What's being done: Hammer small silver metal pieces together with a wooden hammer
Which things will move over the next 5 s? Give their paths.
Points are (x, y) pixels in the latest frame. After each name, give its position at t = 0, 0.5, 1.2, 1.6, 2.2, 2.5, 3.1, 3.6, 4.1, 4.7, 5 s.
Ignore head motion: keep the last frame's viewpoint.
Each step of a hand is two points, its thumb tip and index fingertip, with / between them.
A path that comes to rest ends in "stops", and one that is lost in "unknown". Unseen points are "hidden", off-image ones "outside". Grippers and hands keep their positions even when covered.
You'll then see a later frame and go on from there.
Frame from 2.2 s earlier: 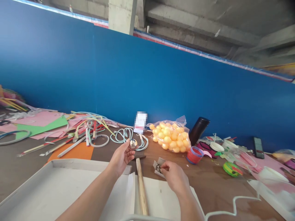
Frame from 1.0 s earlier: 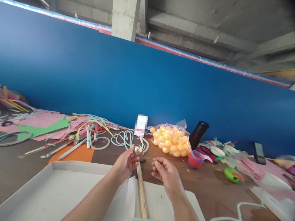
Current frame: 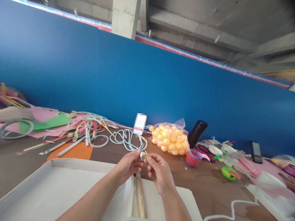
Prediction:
wooden-handled hammer: (140, 186) (140, 186) (140, 186) (140, 186) (140, 186) (140, 186) (141, 180) (152, 162) (149, 162) stops
small ball studded with silver tacks: (143, 155) (143, 156) (143, 157) (143, 157) (143, 157) (143, 157) (136, 149) (131, 145) stops
left hand: (141, 151)/(144, 155) (142, 151)/(144, 156) (142, 151)/(145, 157) (142, 151)/(145, 157) (143, 151)/(144, 157) (142, 150)/(145, 157) (134, 144)/(138, 148) (129, 142)/(130, 143) stops
right hand: (149, 157)/(147, 157) (148, 157)/(147, 158) (148, 158)/(147, 159) (148, 158)/(147, 159) (147, 159)/(148, 161) (147, 158)/(148, 161) (142, 182)/(141, 178) (149, 162)/(150, 155) (146, 165)/(148, 153) stops

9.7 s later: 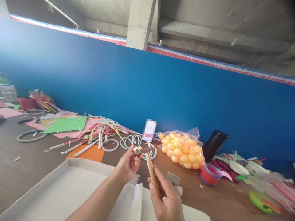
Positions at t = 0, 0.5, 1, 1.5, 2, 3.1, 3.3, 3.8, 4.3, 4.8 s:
left hand: (134, 145)/(137, 153) (135, 145)/(138, 152) (135, 145)/(138, 152) (135, 145)/(139, 151) (137, 145)/(140, 150) (139, 148)/(141, 144) (140, 149)/(142, 143) (142, 149)/(142, 143) (141, 149)/(142, 144) (138, 148)/(140, 145)

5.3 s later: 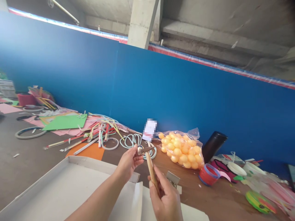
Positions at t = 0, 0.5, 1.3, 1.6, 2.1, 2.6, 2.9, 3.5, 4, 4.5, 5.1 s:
wooden-handled hammer: (153, 176) (154, 175) (151, 190) (149, 194) (151, 202) stops
small ball studded with silver tacks: (140, 150) (140, 150) (136, 149) (138, 148) (139, 151) (141, 153) (141, 153) (141, 154) (141, 154) (142, 154) (146, 156)
silver thumbtack: hidden hidden hidden hidden hidden hidden hidden hidden hidden (171, 176) (168, 171)
left hand: (138, 145)/(140, 150) (138, 145)/(140, 149) (134, 145)/(136, 147) (135, 145)/(137, 146) (137, 147)/(139, 148) (138, 148)/(141, 149) (139, 148)/(141, 149) (140, 148)/(142, 149) (140, 149)/(142, 150) (140, 149)/(143, 150) (143, 151)/(146, 155)
right hand: (153, 183)/(155, 167) (154, 181)/(156, 165) (151, 186)/(149, 175) (153, 184)/(148, 180) (176, 179)/(172, 181) (171, 178)/(168, 179) (170, 180)/(167, 182) (174, 177)/(171, 180) (173, 181)/(171, 183) (172, 176)/(171, 178) (170, 170)/(168, 172)

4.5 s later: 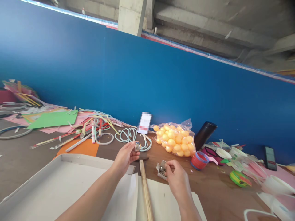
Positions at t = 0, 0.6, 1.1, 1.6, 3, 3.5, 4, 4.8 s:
small ball studded with silver tacks: (137, 146) (141, 148) (146, 153) (149, 158) (148, 161) stops
silver thumbtack: (165, 164) (162, 160) (155, 160) (151, 160) (151, 161) stops
left hand: (135, 142)/(138, 142) (138, 143)/(142, 147) (144, 150)/(148, 148) (147, 154)/(150, 155) (148, 152)/(150, 161) stops
right hand: (167, 164)/(165, 166) (164, 159)/(163, 161) (158, 159)/(156, 159) (154, 160)/(152, 159) (154, 162)/(153, 162) stops

